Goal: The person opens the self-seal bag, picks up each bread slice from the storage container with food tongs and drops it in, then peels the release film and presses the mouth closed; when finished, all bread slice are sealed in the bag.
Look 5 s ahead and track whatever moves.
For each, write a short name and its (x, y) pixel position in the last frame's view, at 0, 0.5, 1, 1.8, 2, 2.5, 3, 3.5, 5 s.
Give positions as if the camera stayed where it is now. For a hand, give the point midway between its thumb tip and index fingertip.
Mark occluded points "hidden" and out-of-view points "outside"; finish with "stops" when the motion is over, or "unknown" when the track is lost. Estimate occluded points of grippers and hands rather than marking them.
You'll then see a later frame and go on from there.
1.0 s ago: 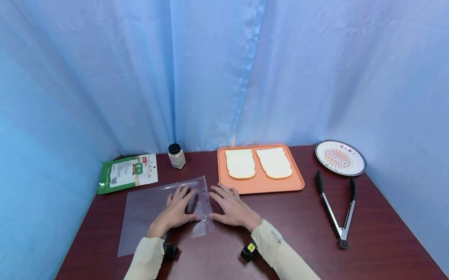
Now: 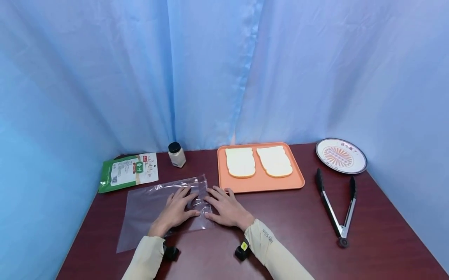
left hand: (203, 201) (204, 198) (204, 197) (200, 195) (199, 194) stops
right hand: (208, 205) (208, 204) (208, 204) (208, 204) (208, 204) (208, 204) (208, 205) (208, 204) (260, 191)

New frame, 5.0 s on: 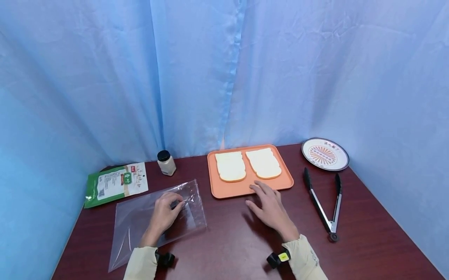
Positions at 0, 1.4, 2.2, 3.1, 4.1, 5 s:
black-tipped metal food tongs: (327, 205) (327, 205) (327, 203) (328, 202) (307, 198) (288, 194)
right hand: (251, 193) (330, 193) (330, 195) (331, 195) (306, 191) (289, 189)

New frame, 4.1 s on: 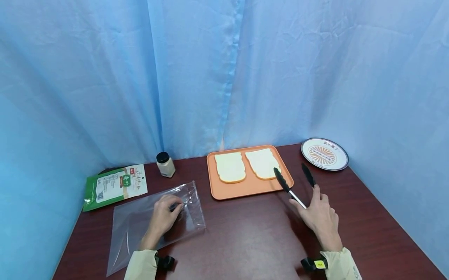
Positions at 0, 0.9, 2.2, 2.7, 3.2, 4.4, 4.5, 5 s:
black-tipped metal food tongs: (307, 198) (288, 195) (287, 193) (290, 193) (295, 196) (288, 204) (286, 204) (276, 208)
white bread slice: (263, 164) (263, 164) (264, 162) (264, 162) (266, 162) (250, 176) (247, 177) (233, 190)
right hand: (307, 191) (289, 190) (288, 189) (290, 190) (296, 192) (292, 204) (290, 205) (279, 210)

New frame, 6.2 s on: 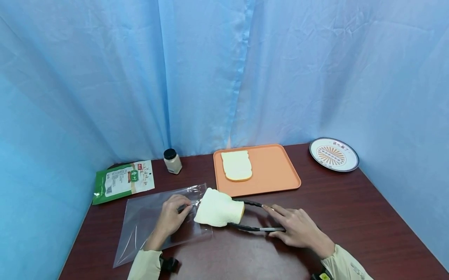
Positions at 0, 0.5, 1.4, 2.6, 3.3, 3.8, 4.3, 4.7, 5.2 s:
clear plastic self-seal bag: (165, 224) (167, 223) (170, 225) (174, 224) stops
black-tipped metal food tongs: (264, 218) (259, 219) (252, 218) (245, 217) (244, 216) (243, 216) (242, 216) (240, 216) (235, 216)
white bread slice: (219, 208) (215, 212) (206, 217) (200, 219) (199, 218) (199, 218) (198, 216) (196, 216) (190, 216)
left hand: (197, 205) (198, 206) (201, 207) (204, 209) stops
right hand: (268, 219) (264, 220) (256, 219) (247, 217) (246, 216) (246, 217) (245, 216) (242, 216) (238, 216)

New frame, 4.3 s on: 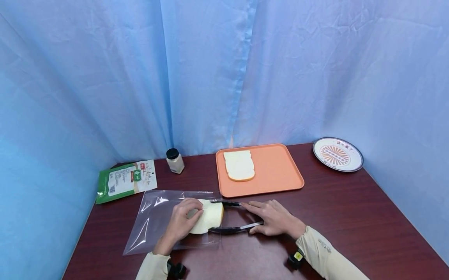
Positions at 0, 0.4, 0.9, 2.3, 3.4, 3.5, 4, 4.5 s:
black-tipped metal food tongs: (245, 216) (242, 216) (237, 216) (226, 215) (222, 214) stops
white bread slice: (201, 216) (198, 216) (193, 216) (181, 219) (178, 218) stops
right hand: (247, 217) (245, 217) (240, 216) (229, 216) (225, 215) stops

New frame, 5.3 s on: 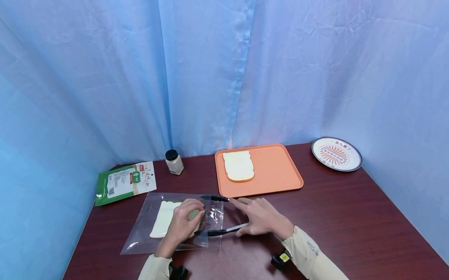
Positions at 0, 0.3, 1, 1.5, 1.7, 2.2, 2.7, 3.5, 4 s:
black-tipped metal food tongs: (231, 215) (242, 215) (264, 206) (267, 199) (269, 197) (262, 196) (256, 196) (251, 193) (253, 193)
right hand: (236, 215) (245, 217) (265, 206) (270, 197) (271, 196) (265, 195) (258, 197) (254, 193) (256, 192)

